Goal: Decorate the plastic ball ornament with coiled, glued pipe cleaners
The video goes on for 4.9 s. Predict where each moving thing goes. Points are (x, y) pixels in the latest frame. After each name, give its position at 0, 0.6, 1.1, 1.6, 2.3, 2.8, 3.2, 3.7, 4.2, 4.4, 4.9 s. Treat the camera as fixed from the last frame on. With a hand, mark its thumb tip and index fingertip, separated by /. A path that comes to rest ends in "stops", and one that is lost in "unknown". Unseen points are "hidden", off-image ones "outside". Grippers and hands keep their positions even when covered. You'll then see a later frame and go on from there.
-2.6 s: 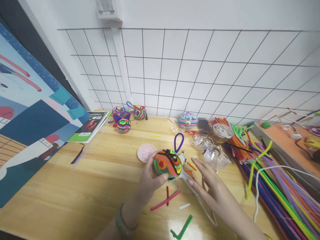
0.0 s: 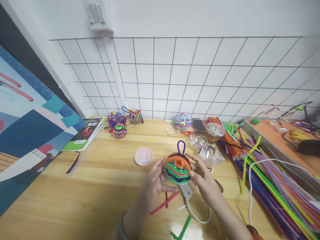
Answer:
multicolored ball ornament with purple loop: (178, 168) (187, 164) (174, 171) (168, 172) (163, 169) (163, 169) (165, 170) (161, 168) (157, 164) (152, 161) (145, 159)
white hot glue gun: (183, 188) (183, 188) (183, 188) (183, 188) (183, 188) (183, 188) (183, 188) (183, 188) (183, 188) (183, 188) (177, 172)
left hand: (162, 167)/(167, 157) (169, 172)/(166, 168) (174, 182)/(163, 159) (170, 180)/(161, 161) (165, 175)/(156, 157) (166, 177)/(157, 158) (167, 178)/(158, 159) (164, 174)/(154, 157) (157, 167)/(149, 154) (152, 163)/(144, 152) (144, 163)/(134, 151)
right hand: (189, 168)/(185, 153) (201, 161)/(190, 156) (183, 174)/(185, 157) (181, 175)/(180, 157) (176, 184)/(174, 181) (180, 177)/(177, 178) (177, 178)/(176, 176) (182, 175)/(179, 172) (191, 170)/(193, 168) (199, 166)/(196, 168) (184, 187)/(185, 186)

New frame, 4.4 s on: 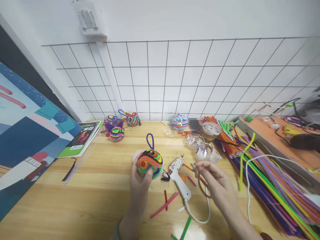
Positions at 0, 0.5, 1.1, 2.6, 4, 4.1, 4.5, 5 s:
multicolored ball ornament with purple loop: (150, 164) (142, 162) (148, 165) (174, 179) (175, 181) (175, 180) (175, 181) (171, 177)
white hot glue gun: (177, 173) (175, 173) (170, 163) hidden hidden hidden hidden hidden
left hand: (150, 166)/(142, 154) (142, 166)/(131, 155) (149, 168)/(137, 156) (168, 183)/(165, 163) (166, 180)/(167, 168) (168, 183)/(167, 168) (173, 187)/(166, 168) (175, 187)/(161, 166)
right hand: (196, 166)/(194, 168) (183, 188)/(184, 187) (182, 174)/(180, 171) (186, 185)/(180, 168) (188, 184)/(179, 167) (188, 184)/(180, 167) (187, 184)/(180, 168) (185, 184)/(178, 168)

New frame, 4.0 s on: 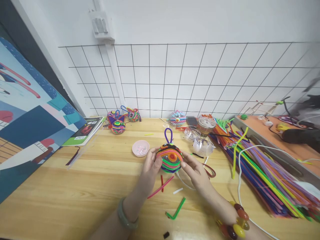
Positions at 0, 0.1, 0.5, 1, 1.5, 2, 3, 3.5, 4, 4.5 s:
multicolored ball ornament with purple loop: (169, 159) (169, 158) (169, 159) (165, 156) (144, 145) (145, 145) (166, 158) stops
pink pipe cleaner piece: (161, 188) (161, 188) (161, 188) (161, 188) (153, 194) (150, 190) (168, 162) (167, 162) (168, 161) (176, 164)
left hand: (160, 155)/(162, 149) (162, 157)/(162, 149) (167, 161)/(162, 149) (168, 161)/(157, 147) (149, 147)/(135, 141) (149, 146)/(136, 139) (172, 166)/(161, 146) (172, 168)/(165, 147) (168, 158)/(166, 151) (160, 154)/(160, 148)
right hand: (180, 161)/(174, 150) (180, 161)/(174, 150) (180, 161)/(174, 150) (178, 161)/(173, 150) (156, 190)/(157, 193) (156, 194)/(153, 191) (180, 171)/(171, 163) (180, 171)/(169, 163) (178, 172)/(169, 164) (181, 168)/(177, 164)

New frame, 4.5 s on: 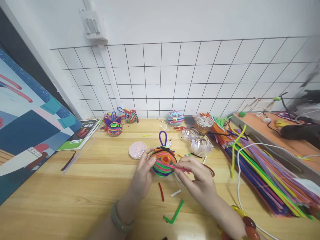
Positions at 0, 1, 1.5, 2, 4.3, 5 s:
multicolored ball ornament with purple loop: (163, 161) (165, 164) (148, 150) (134, 146) (154, 155) (160, 160)
pink pipe cleaner piece: (173, 167) (172, 169) (184, 152) (160, 182) stops
long yellow pipe cleaner: (234, 146) (234, 146) (234, 146) (234, 146) hidden (188, 163)
left hand: (156, 157)/(156, 150) (157, 157)/(158, 151) (137, 147)/(140, 143) (123, 144)/(129, 140) (144, 153)/(145, 145) (150, 154)/(153, 147)
right hand: (177, 170)/(173, 167) (178, 171)/(173, 171) (187, 157)/(184, 158) (175, 170)/(166, 172) unknown

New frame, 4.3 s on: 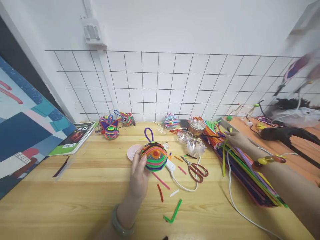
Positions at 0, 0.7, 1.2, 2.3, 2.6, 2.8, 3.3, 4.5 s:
multicolored ball ornament with purple loop: (154, 157) (160, 161) (159, 161) (158, 161) (159, 162) (159, 163) (161, 164) (164, 168)
long yellow pipe cleaner: hidden (186, 160) (167, 162) (158, 163) (159, 162) (159, 163) (161, 165) (177, 164)
left hand: (146, 154)/(146, 147) (151, 155)/(153, 149) (151, 154)/(154, 148) (146, 154)/(154, 148) (154, 157)/(155, 148) (157, 159)/(155, 148) (155, 158)/(159, 151) (155, 159)/(162, 157)

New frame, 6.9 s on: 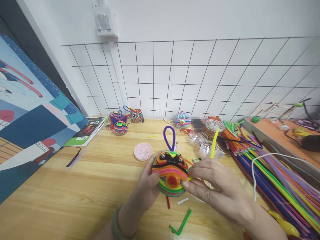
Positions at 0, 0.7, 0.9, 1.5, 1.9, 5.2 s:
multicolored ball ornament with purple loop: (171, 174) (170, 173) (170, 171) (170, 167) (170, 168) (170, 170)
long yellow pipe cleaner: (190, 177) (187, 175) (185, 169) (181, 170) (181, 171) (181, 174)
left hand: (160, 173)/(166, 153) (160, 167)/(166, 154) (161, 162)/(167, 155) (159, 159)/(164, 153) (160, 158)/(166, 154) (157, 160)/(164, 151)
right hand: (188, 185)/(186, 179) (188, 180)/(185, 175) (191, 174)/(182, 171) (189, 171)/(179, 168) (188, 173)/(182, 172) (189, 177)/(183, 177)

